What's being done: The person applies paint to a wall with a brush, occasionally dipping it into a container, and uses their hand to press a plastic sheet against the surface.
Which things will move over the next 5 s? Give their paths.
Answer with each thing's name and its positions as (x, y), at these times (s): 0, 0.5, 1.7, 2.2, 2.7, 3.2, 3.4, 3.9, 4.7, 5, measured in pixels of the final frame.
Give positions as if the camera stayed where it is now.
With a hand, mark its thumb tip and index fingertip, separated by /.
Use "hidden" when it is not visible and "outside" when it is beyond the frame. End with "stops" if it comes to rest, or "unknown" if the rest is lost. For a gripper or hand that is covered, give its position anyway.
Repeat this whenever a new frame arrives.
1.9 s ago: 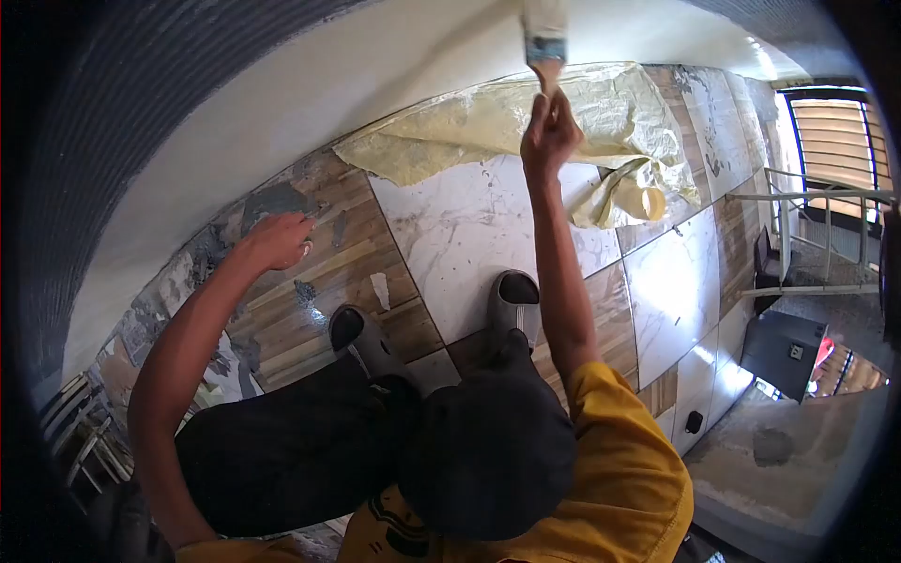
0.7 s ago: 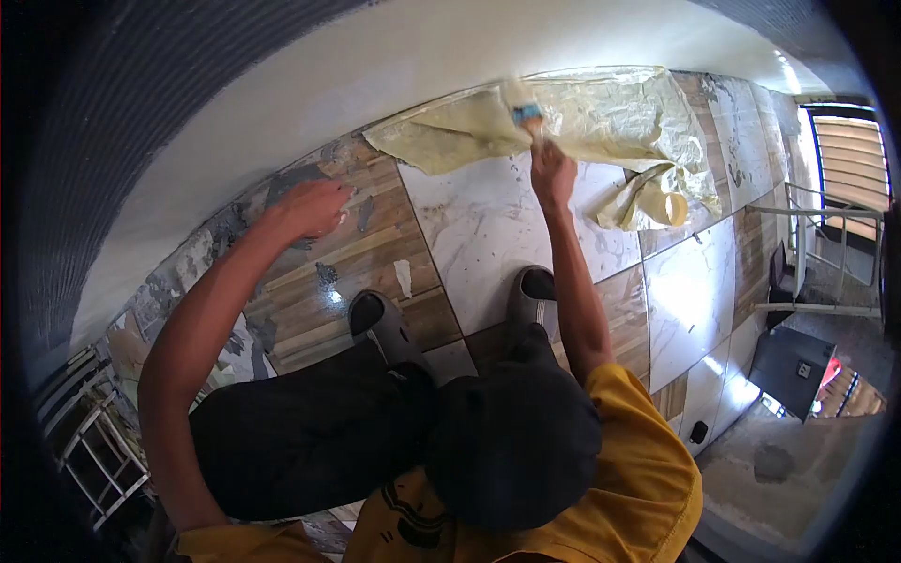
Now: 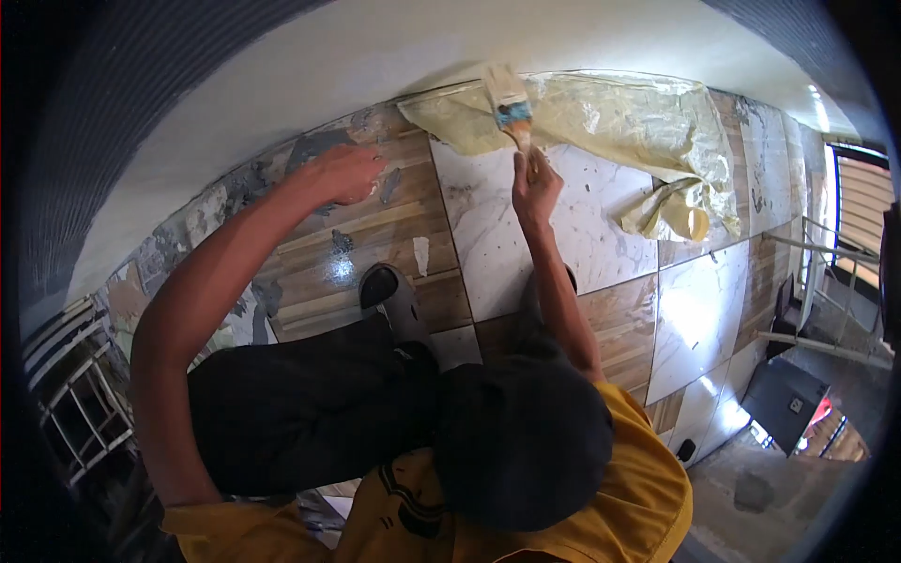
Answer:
paintbrush with blue ferrule: (512, 113) (481, 110) (526, 48) (535, 83) (522, 104) (722, 274) (712, 255) (708, 249) (706, 258) (702, 266)
left hand: (368, 185)/(376, 164) (371, 184)/(380, 164) (365, 115)/(384, 85) (389, 160)/(405, 150) (381, 172)/(386, 168) (417, 172)/(421, 160) (443, 171)/(450, 159) (446, 174)/(453, 159) (444, 170)/(447, 161) (449, 182)/(452, 174)
right hand: (520, 154)/(528, 147) (491, 147)/(498, 142) (524, 94)/(532, 90) (543, 129)/(552, 128) (531, 138)/(538, 141) (715, 301)/(713, 307) (709, 278)/(711, 281) (708, 270)/(708, 273) (469, 146)/(469, 132) (462, 152)/(456, 137)

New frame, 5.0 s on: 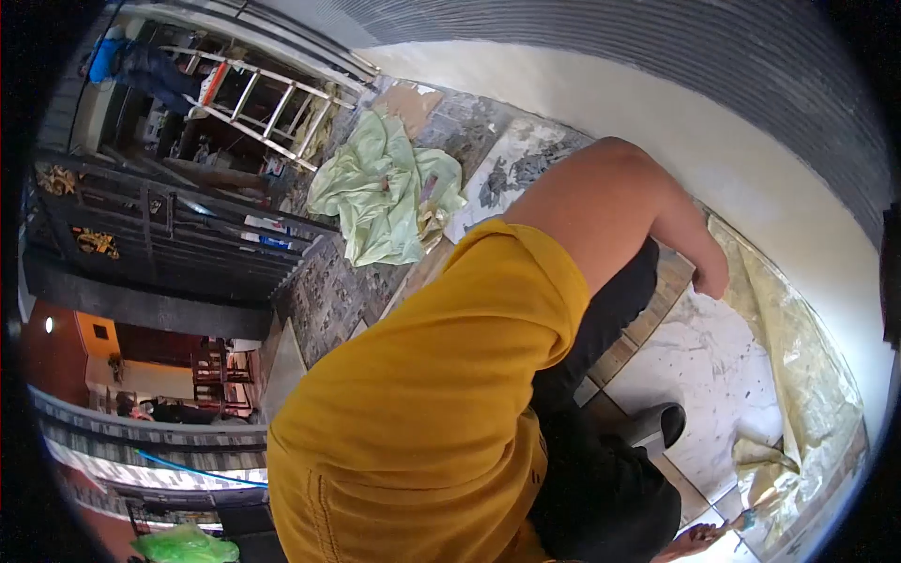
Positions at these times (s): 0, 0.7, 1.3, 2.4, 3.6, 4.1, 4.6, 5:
paintbrush with blue ferrule: (743, 521) (744, 519) (744, 527) (786, 240) (767, 259) (755, 273) (759, 307) (767, 281)
left hand: (697, 290)/(702, 288) (698, 293)/(711, 294) (696, 289)/(708, 289) (670, 270)/(677, 269) (675, 270)/(685, 271) (687, 273)/(691, 274) (704, 279)/(709, 282) (677, 263)/(685, 259)
right hand: (715, 285)/(720, 273) (719, 533)/(722, 523) (720, 532)/(727, 522) (765, 263)/(778, 259) (749, 280)/(748, 281) (741, 295)/(737, 297) (746, 339)/(733, 328) (759, 307)/(749, 299)

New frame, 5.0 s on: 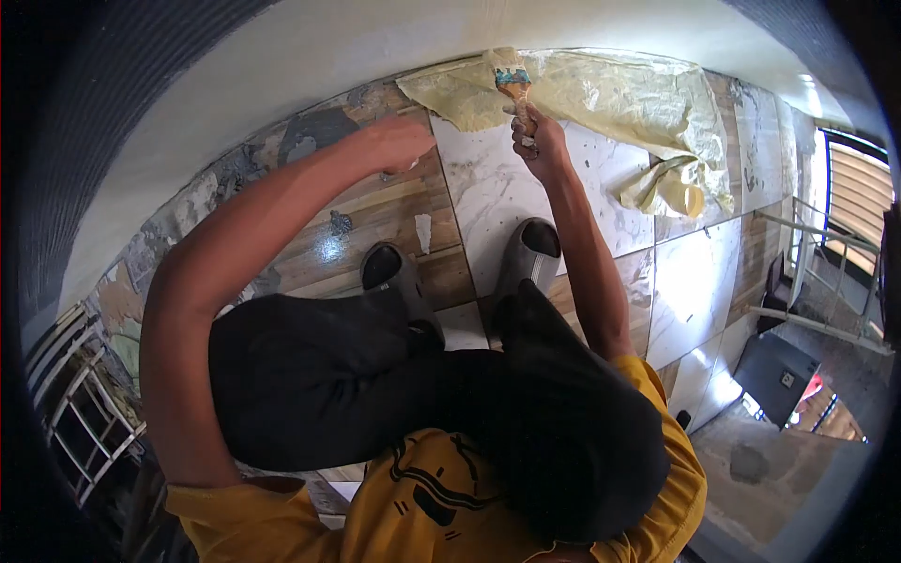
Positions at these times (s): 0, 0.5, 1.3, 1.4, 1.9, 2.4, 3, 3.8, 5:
paintbrush with blue ferrule: (512, 79) (538, 16) outside outside outside (563, 77) (577, 32) (486, 28) (521, 55)
left hand: (411, 161)/(413, 149) (376, 202)/(381, 191) (447, 180)/(452, 169) (440, 179)/(443, 170) (442, 177)/(448, 167) (414, 175)/(422, 167) (409, 178)/(414, 171) (395, 181)/(401, 172) (402, 171)/(404, 162)
right hand: (529, 107)/(510, 111) (566, 62)/(540, 67) (592, 34)/(559, 42) (590, 34)/(558, 42) (591, 31)/(554, 37) (578, 126)/(548, 132) (565, 83)/(566, 80) (489, 86)/(501, 79) (526, 100)/(536, 91)

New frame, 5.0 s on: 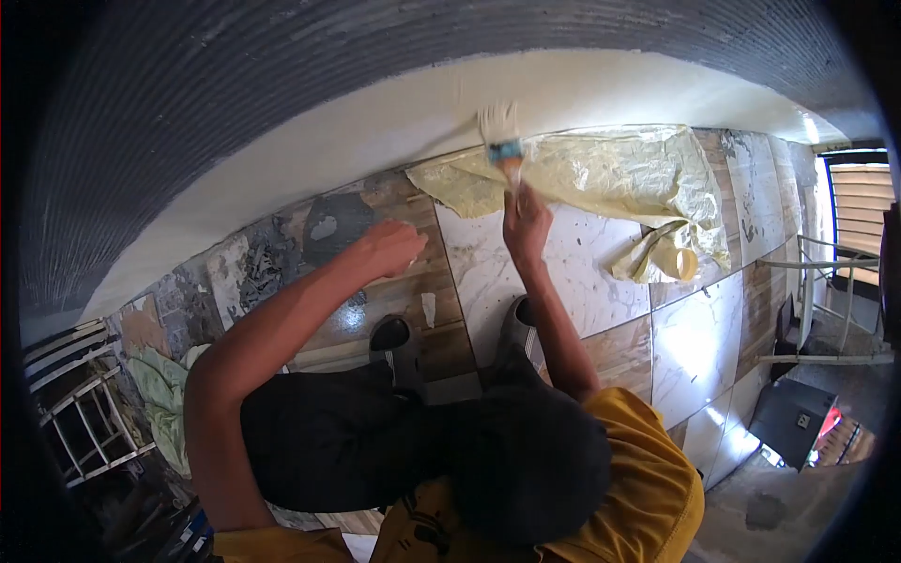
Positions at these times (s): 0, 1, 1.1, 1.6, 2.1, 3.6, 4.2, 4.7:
paintbrush with blue ferrule: (504, 151) (522, 148) (520, 173) (516, 177) (476, 188) (500, 189) (493, 197) (489, 185)
left hand: (407, 256)/(409, 247) (409, 259)/(408, 250) (408, 260)/(407, 251) (410, 260)/(408, 252) (403, 259)/(402, 255) (411, 252)/(408, 246) (396, 259)/(392, 246) (393, 268)/(390, 256)
right hand: (509, 192)/(519, 182) (526, 191)/(537, 178) (524, 213)/(533, 201) (521, 217)/(529, 209) (487, 227)/(490, 216) (504, 225)/(510, 231) (501, 238)/(510, 238) (499, 228)/(507, 225)

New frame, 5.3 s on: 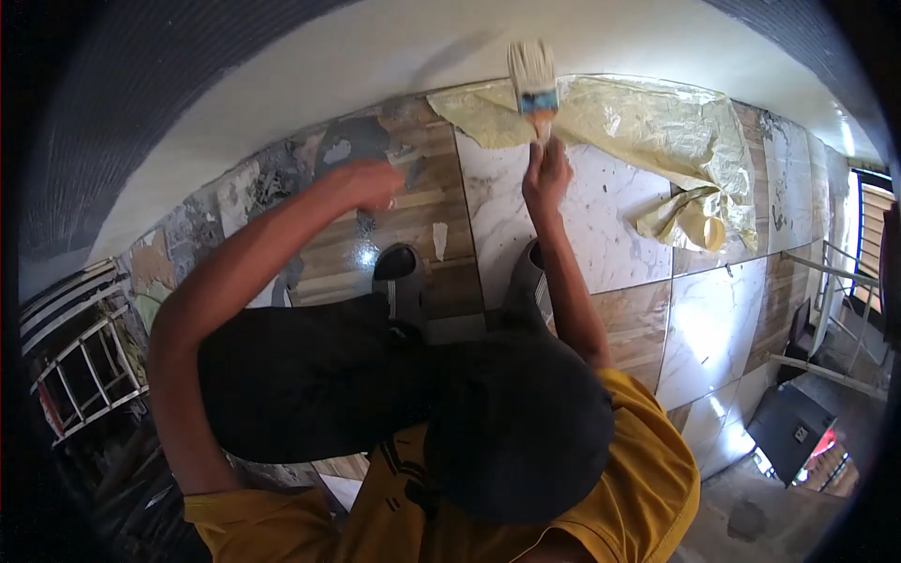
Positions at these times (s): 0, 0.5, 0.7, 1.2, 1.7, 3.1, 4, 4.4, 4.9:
paintbrush with blue ferrule: (538, 101) (546, 113) (534, 88) (546, 97) (562, 118) (487, 65) (472, 117) (486, 105) (650, 109)
left hand: (391, 200)/(391, 188) (392, 197)/(392, 185) (399, 183)/(397, 170) (405, 185)/(400, 172) (404, 176)/(408, 168) (407, 184)/(413, 179) (415, 184)/(411, 176) (423, 178)/(425, 163) (507, 128)/(530, 111)
right hand: (534, 142)/(539, 141) (557, 146)/(539, 149) (550, 109)/(540, 108) (565, 115)/(556, 119) (554, 159)/(553, 151) (485, 113)/(493, 114) (482, 148)/(489, 162) (497, 136)/(505, 140) (643, 130)/(627, 127)

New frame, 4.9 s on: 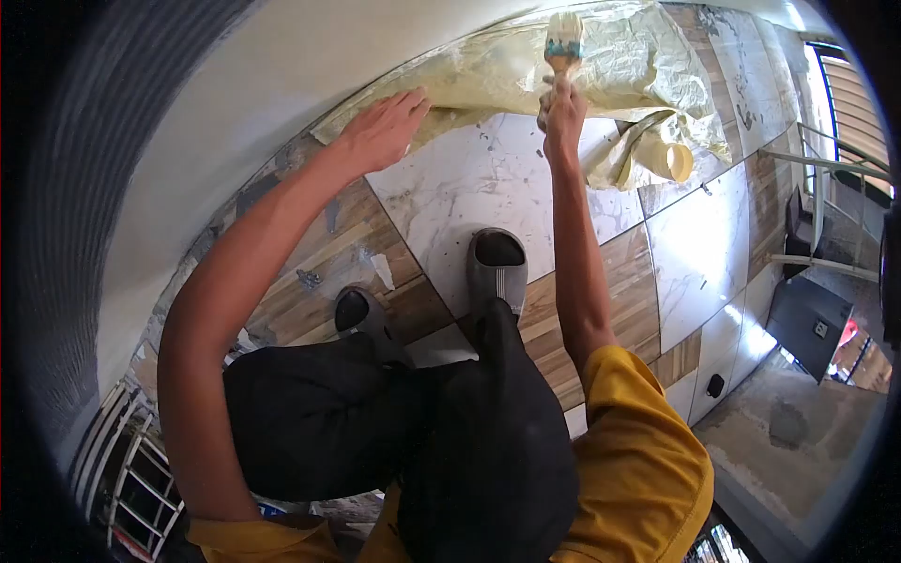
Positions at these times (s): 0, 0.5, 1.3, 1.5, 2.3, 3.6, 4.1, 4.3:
paintbrush with blue ferrule: (563, 51) (482, 46) (379, 93) (356, 108) (439, 72) (560, 63) (560, 52) (559, 41)
yellow plastic sheet: (528, 68) (537, 69) (509, 75) (509, 77) (516, 84) (513, 107) (512, 106) (508, 102)
left hand: (400, 138)/(420, 107) (404, 142)/(423, 102) (339, 181)/(345, 137) (337, 181)/(341, 136) (377, 167)/(367, 131) (384, 183)/(371, 152) (378, 176)/(364, 146) (377, 176)/(362, 148)
right hand: (562, 79)/(541, 80) (487, 71)/(474, 83) (393, 112)/(385, 131) (379, 128)/(371, 148) (449, 98)/(442, 104) (557, 95)/(545, 101) (572, 80)/(558, 83) (573, 65)/(561, 76)

